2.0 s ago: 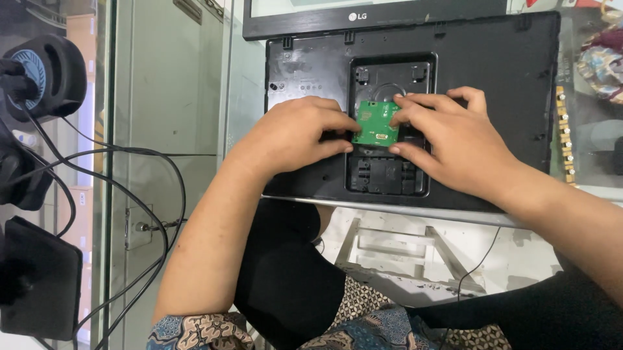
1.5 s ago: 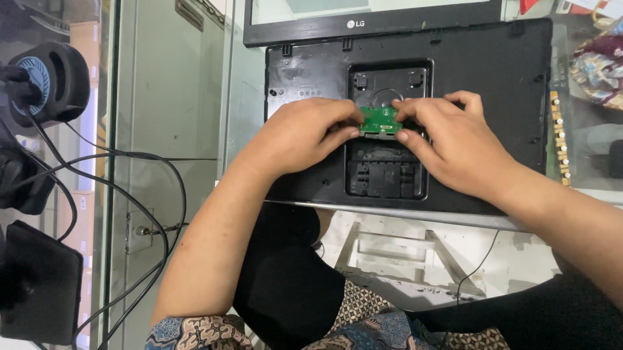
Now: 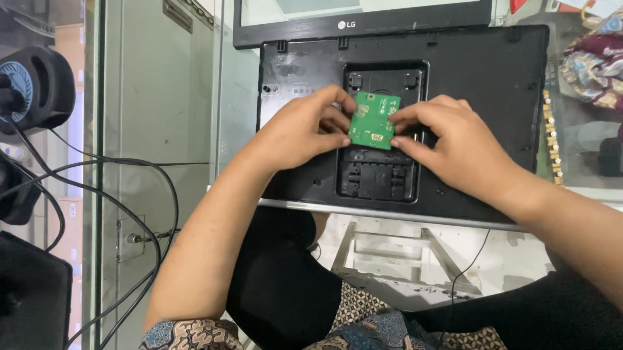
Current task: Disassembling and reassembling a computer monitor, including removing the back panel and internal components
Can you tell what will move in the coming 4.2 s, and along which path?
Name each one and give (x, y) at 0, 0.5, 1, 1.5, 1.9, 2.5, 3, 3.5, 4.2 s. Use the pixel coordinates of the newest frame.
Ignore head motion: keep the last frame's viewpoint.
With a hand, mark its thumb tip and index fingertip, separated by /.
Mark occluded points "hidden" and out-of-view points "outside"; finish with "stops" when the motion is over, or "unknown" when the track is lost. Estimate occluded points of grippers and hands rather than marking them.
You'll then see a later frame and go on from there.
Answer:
green circuit board: (374, 121) (373, 133) (374, 129) (374, 133) (372, 138) (377, 136) (375, 136) (371, 135) (361, 128)
black monitor back panel: (401, 122) (401, 122) (401, 122) (401, 122) (401, 122) (400, 116) (402, 116) (416, 115) (429, 112)
left hand: (347, 143)/(349, 116) (352, 163)/(367, 82) (357, 158)/(363, 92) (352, 162)/(367, 98) (346, 166)/(372, 137) (354, 167)/(365, 154) (383, 198)/(378, 157) (387, 226)/(377, 155) (360, 215)/(362, 154)
right hand: (395, 143)/(391, 122) (395, 155)/(393, 105) (399, 153)/(386, 116) (401, 157)/(387, 120) (413, 139)/(383, 133) (420, 154)/(407, 117) (509, 135)/(546, 65) (533, 112)/(556, 57) (567, 114)/(601, 33)

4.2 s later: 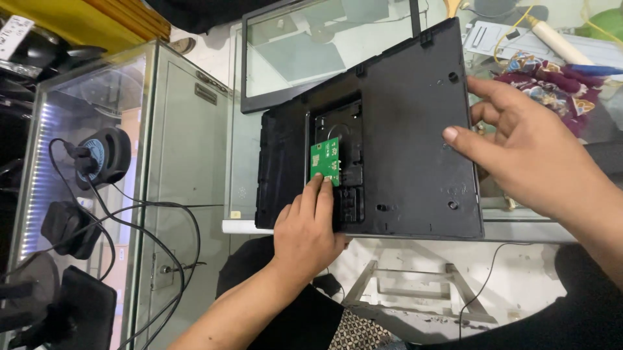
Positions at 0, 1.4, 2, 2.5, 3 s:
green circuit board: (325, 161) hidden hidden (283, 140) (320, 151)
black monitor back panel: (362, 144) (174, 97) (162, 88) (310, 114) (363, 146)
left hand: (334, 232)/(327, 181) (232, 174)/(228, 163) (221, 171)/(215, 160) (266, 185)/(264, 164) (291, 207)/(316, 170)
right hand: (450, 135)/(472, 78) (441, 150)/(438, 76) (436, 159)/(433, 82) (464, 127)/(438, 89) (461, 122)/(443, 120)

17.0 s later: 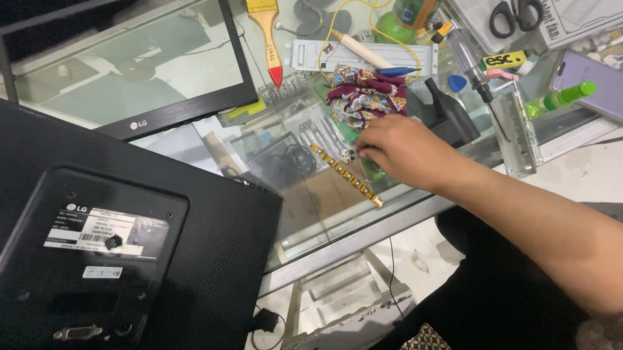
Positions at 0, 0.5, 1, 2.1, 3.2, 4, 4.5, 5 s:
black monitor back panel: hidden hidden (76, 243) (76, 257) (150, 225) (215, 226) (221, 236) (224, 236)
small metal screw: hidden hidden hidden hidden hidden (225, 296) (235, 315) (233, 312)
right hand: (361, 153)/(362, 148) (356, 165)/(352, 161) (356, 149)/(355, 143) (365, 123)/(362, 119) (313, 252)/(308, 250) (246, 304)/(230, 297) (249, 315)/(238, 314) (249, 313)/(234, 311)

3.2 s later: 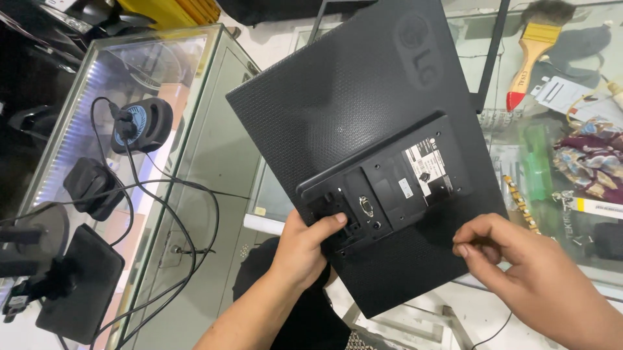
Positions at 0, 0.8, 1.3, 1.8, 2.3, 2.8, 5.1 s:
black monitor back panel: (370, 156) (408, 183) (409, 192) (409, 194) (415, 200) (410, 201) hidden
small metal screw: hidden (407, 229) (398, 248) (394, 246) (394, 248) (392, 247) hidden
left hand: (345, 219)/(344, 197) (367, 237)/(372, 219) (372, 240)/(375, 224) (371, 241)/(375, 230) stops
right hand: (466, 257)/(460, 252) (420, 245)/(411, 232) (409, 256)/(401, 249) (406, 255)/(395, 246) (402, 258)/(393, 246) (404, 258)/(393, 247) outside

